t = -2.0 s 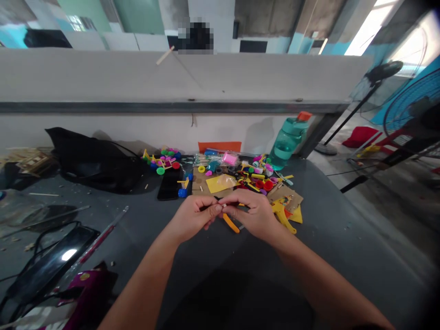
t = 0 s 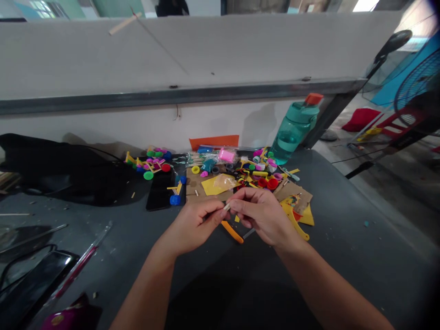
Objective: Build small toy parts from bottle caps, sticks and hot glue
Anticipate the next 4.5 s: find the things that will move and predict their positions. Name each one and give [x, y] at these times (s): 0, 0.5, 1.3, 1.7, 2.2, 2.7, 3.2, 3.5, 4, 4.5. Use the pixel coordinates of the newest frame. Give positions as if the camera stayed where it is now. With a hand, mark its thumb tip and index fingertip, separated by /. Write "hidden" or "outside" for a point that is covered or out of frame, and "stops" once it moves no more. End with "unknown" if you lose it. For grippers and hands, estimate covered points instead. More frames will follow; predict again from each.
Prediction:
orange-handled cutting pliers: [228, 224] [228, 224] [227, 208] [214, 224] [213, 225] [210, 226] [209, 226] [209, 225] [211, 214] [196, 224]
short wooden stick piece: [227, 207] [214, 201] [194, 216] [198, 222] [199, 222] [197, 222] [197, 222] [197, 221] [195, 215] [199, 221]
left hand: [225, 211]/[225, 223] [213, 203]/[213, 215] [194, 218]/[199, 221] [201, 222]/[205, 228] [202, 222]/[206, 227] [201, 221]/[204, 229] [201, 221]/[203, 227] [202, 220]/[204, 228] [196, 217]/[199, 225] [202, 222]/[204, 230]
right hand: [230, 203]/[230, 206] [220, 205]/[222, 200] [229, 220]/[227, 203] [220, 232]/[215, 215] [219, 235]/[215, 217] [217, 234]/[216, 223] [215, 234]/[213, 218] [217, 230]/[216, 221] [216, 217]/[222, 199] [202, 218]/[199, 217]

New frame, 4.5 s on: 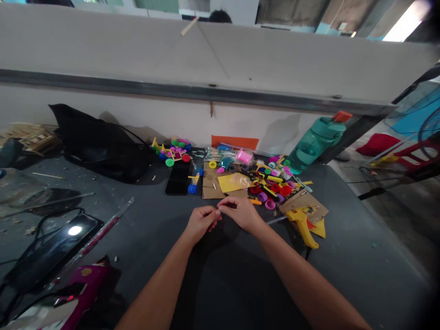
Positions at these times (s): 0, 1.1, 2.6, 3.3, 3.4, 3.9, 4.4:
short wooden stick piece: [217, 210] [208, 199] [210, 201] [209, 200] [209, 200] [210, 200] [206, 199]
short wooden stick piece: [214, 186] [214, 183] [212, 199] [211, 198] [211, 198] [212, 198] [208, 196]
left hand: [221, 211]/[220, 220] [207, 200]/[209, 202] [211, 204]/[213, 205] [209, 203]/[212, 205] [210, 203]/[212, 206] [213, 203]/[214, 208] [207, 202]/[209, 208]
right hand: [220, 207]/[217, 207] [216, 184]/[215, 185] [212, 200]/[213, 199] [209, 200]/[210, 199] [209, 200]/[210, 199] [211, 198]/[212, 200] [207, 200]/[208, 197]

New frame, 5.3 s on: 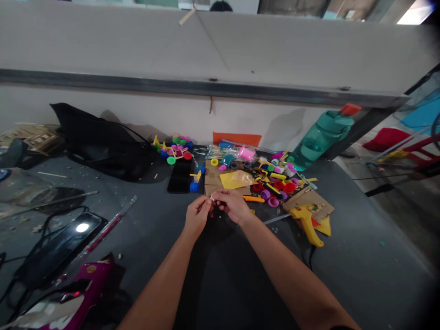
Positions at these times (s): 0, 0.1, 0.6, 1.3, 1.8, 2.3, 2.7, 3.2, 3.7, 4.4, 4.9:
orange-handled cutting pliers: [243, 202] [243, 202] [243, 202] [243, 202] [243, 202] [243, 202] [243, 202] [243, 202] [236, 207] [225, 212] [227, 214]
short wooden stick piece: [211, 198] [211, 198] [210, 197] [208, 196] [209, 195] [205, 193] [209, 194] [211, 197] [216, 202] [217, 206] [217, 209]
short wooden stick piece: [212, 196] [213, 197] [212, 194] [210, 196] [213, 193] [218, 180] stops
left hand: [212, 200]/[214, 206] [212, 200]/[216, 205] [212, 199]/[211, 207] [209, 199]/[209, 205] [210, 197]/[210, 199] [205, 195]/[207, 199] [208, 197]/[211, 198] [211, 198]/[213, 201] [216, 203]/[217, 208] [218, 206]/[219, 209] [217, 206]/[219, 211]
right hand: [212, 196]/[213, 197] [213, 195]/[214, 198] [211, 196]/[212, 198] [210, 198]/[209, 199] [213, 192]/[211, 194] [221, 181]/[220, 178] [210, 195]/[210, 197] [241, 225]/[245, 195] [241, 221]/[239, 207] [234, 225]/[236, 206] [234, 225]/[235, 212]

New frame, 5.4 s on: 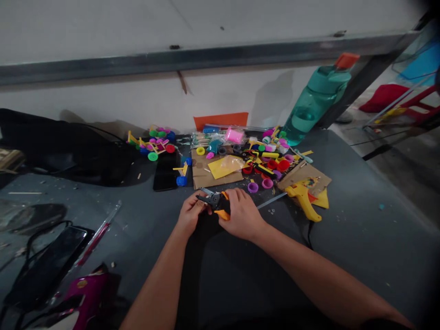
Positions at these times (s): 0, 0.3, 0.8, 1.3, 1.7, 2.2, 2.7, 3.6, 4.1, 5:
right hand: [223, 215]/[224, 195] [222, 217]/[223, 198] [224, 219]/[223, 203] [225, 219]/[224, 200] [227, 221]/[226, 204] [222, 219]/[225, 201] [218, 224]/[221, 204] [216, 224]/[221, 204] [217, 223]/[223, 205] [217, 228]/[222, 205]

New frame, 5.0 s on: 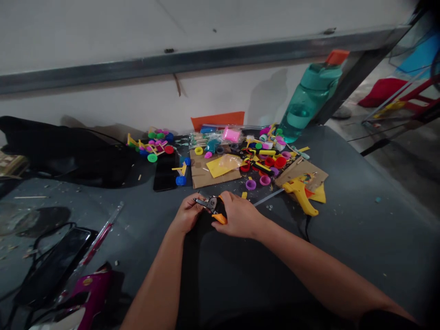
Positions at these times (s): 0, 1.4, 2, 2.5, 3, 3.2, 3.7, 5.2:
orange-handled cutting pliers: [215, 207] [218, 193] [218, 193] [218, 193] [218, 193] [218, 193] [221, 193] [218, 200]
short wooden stick piece: [200, 202] [210, 197] [215, 199] [216, 200] [213, 196] [205, 191] [204, 191] [206, 197]
left hand: [205, 204]/[206, 205] [211, 196]/[213, 201] [216, 200]/[217, 208] [216, 201]/[217, 210] [213, 199]/[212, 208] [205, 194]/[207, 201] [203, 194]/[205, 201] [207, 198]/[211, 203]
right hand: [215, 224]/[220, 202] [213, 202]/[214, 199] [216, 196]/[216, 198] [217, 196]/[219, 199] [217, 196]/[218, 195] [218, 210]/[222, 186] [229, 204]/[231, 184] [225, 212]/[221, 197]

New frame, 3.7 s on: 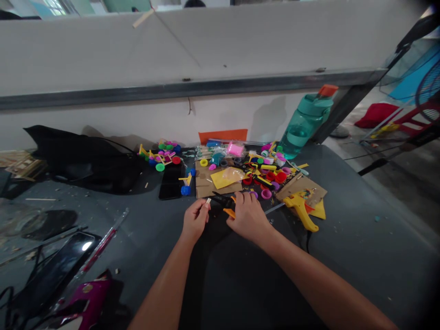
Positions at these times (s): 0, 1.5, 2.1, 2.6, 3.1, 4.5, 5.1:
orange-handled cutting pliers: [226, 204] [223, 210] [222, 211] [218, 211] [219, 210] [217, 209] [220, 206]
short wooden stick piece: [208, 202] [210, 207] [209, 206] [206, 208] [207, 207] [206, 206] [195, 193]
left hand: [208, 204]/[210, 211] [211, 208]/[215, 214] [211, 206]/[213, 213] [209, 205]/[207, 213] [210, 205]/[208, 213] [209, 205]/[205, 213] [198, 196]/[200, 202]
right hand: [232, 216]/[234, 196] [228, 223]/[224, 208] [226, 222]/[223, 208] [223, 222]/[222, 204] [223, 223]/[222, 206] [221, 221]/[221, 207] [220, 218]/[222, 197]

